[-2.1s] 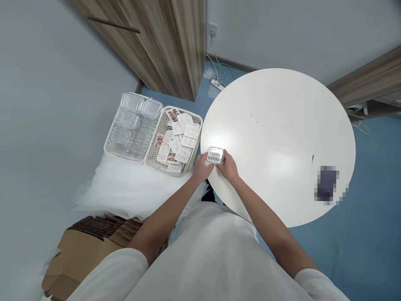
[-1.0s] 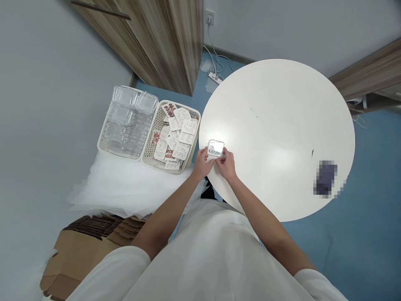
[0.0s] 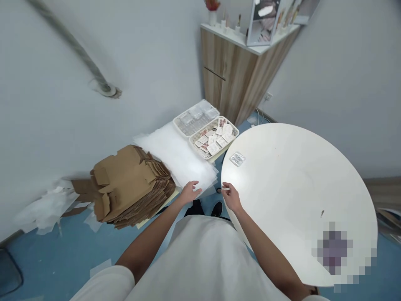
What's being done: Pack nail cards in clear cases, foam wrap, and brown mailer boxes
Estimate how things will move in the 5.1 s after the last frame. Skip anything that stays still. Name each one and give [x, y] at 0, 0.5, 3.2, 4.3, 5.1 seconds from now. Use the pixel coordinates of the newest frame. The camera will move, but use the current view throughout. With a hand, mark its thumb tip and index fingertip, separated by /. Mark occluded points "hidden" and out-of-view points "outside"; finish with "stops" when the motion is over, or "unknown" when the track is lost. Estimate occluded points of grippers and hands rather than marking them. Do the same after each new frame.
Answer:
white foam wrap sheet: hidden [178, 149] [209, 153] [264, 197] [258, 199]
left hand: [202, 189]/[199, 183] [181, 179]/[181, 169] unknown
right hand: [223, 190]/[223, 184] [191, 178]/[191, 173] [218, 156]/[214, 142] [296, 222]/[304, 212] [267, 226]/[275, 216]

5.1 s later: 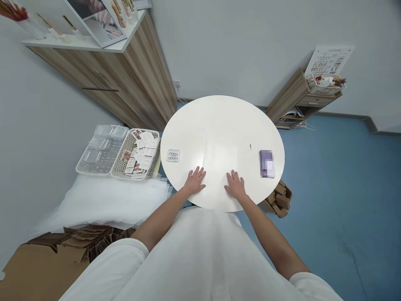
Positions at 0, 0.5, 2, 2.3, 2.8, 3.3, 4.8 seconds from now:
clear plastic case with nail card: [174, 156] [174, 156] [203, 167] [220, 173] [222, 175] [219, 180] [219, 180]
left hand: [205, 186]/[208, 174] [202, 184]/[204, 172] [197, 174]/[200, 168] [213, 179]/[215, 173] [214, 182]/[216, 176] [210, 191]/[213, 182] [205, 188]/[207, 188]
right hand: [227, 186]/[228, 174] [223, 182]/[225, 172] [209, 177]/[210, 169] [226, 184]/[225, 174] [227, 187]/[224, 177] [226, 197]/[224, 186] [235, 191]/[236, 196]

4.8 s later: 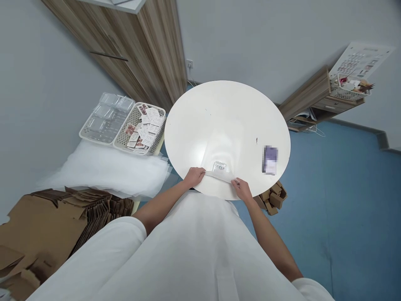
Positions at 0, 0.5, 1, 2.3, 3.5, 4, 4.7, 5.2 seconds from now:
left hand: [204, 173]/[206, 174] [204, 168]/[203, 168] [206, 169]/[215, 165] [215, 170]/[216, 166] [214, 172]/[219, 159] [215, 176]/[216, 169] [205, 161]/[201, 162] [213, 171]/[218, 162]
right hand: [233, 181]/[233, 186] [233, 176]/[235, 182] [231, 175]/[227, 170] [227, 169]/[225, 170] [223, 175]/[224, 163] [225, 179]/[223, 173] [235, 167]/[234, 165] [222, 174]/[221, 165]

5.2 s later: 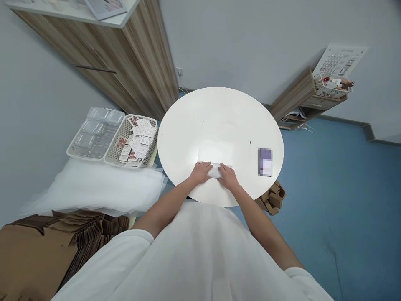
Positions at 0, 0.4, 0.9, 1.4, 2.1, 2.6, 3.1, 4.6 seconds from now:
left hand: [210, 178]/[214, 168] [211, 183]/[213, 175] [200, 168]/[197, 171] [211, 179]/[215, 169] [215, 186]/[220, 172] [211, 186]/[211, 175] [203, 176]/[199, 173] [212, 178]/[213, 168]
right hand: [219, 180]/[217, 171] [220, 184]/[219, 178] [228, 168]/[228, 169] [226, 171]/[233, 164] [222, 173]/[221, 172] [220, 179]/[221, 167] [213, 179]/[213, 166] [212, 185]/[210, 170]

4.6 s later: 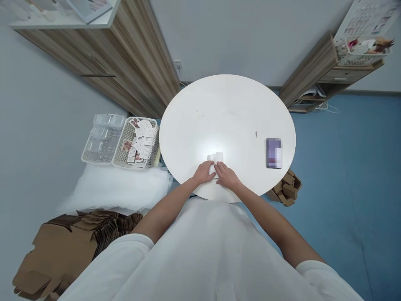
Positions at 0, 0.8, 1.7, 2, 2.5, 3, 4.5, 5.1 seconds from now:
white foam wrap sheet: [215, 163] [216, 167] [214, 164] [188, 152] [171, 142] stops
brown cardboard mailer box: [55, 258] [55, 258] [55, 258] [55, 258] [55, 258] [55, 258] [55, 258] [70, 255]
left hand: [215, 174]/[216, 164] [213, 171]/[212, 167] [210, 169]/[207, 168] [185, 160]/[182, 158] [168, 151]/[165, 146] [167, 152]/[162, 146] [80, 270]/[75, 263] [85, 282]/[81, 274]
right hand: [217, 181]/[213, 167] [217, 167]/[216, 161] [219, 172]/[219, 165] [191, 162]/[193, 154] [173, 151]/[175, 143] [173, 153]/[176, 143] [91, 248]/[84, 243] [81, 232]/[85, 228]

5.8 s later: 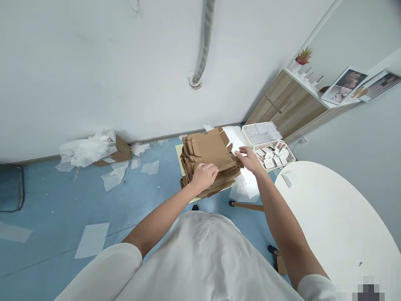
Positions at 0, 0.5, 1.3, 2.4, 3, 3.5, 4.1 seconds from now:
brown cardboard mailer box: [212, 152] [228, 160] [304, 210] [315, 231] [317, 232] [316, 229] [319, 231]
left hand: [217, 171]/[217, 173] [224, 186]/[228, 185] [271, 200]/[274, 194] [296, 209]/[294, 208] [296, 232]/[308, 230] [299, 230]/[318, 226] [300, 234]/[320, 226]
right hand: [237, 152]/[239, 149] [245, 158]/[244, 160] [338, 218]/[328, 216] [336, 273]/[339, 268] [343, 252]/[342, 253] [338, 247]/[334, 248] [309, 254]/[327, 239]

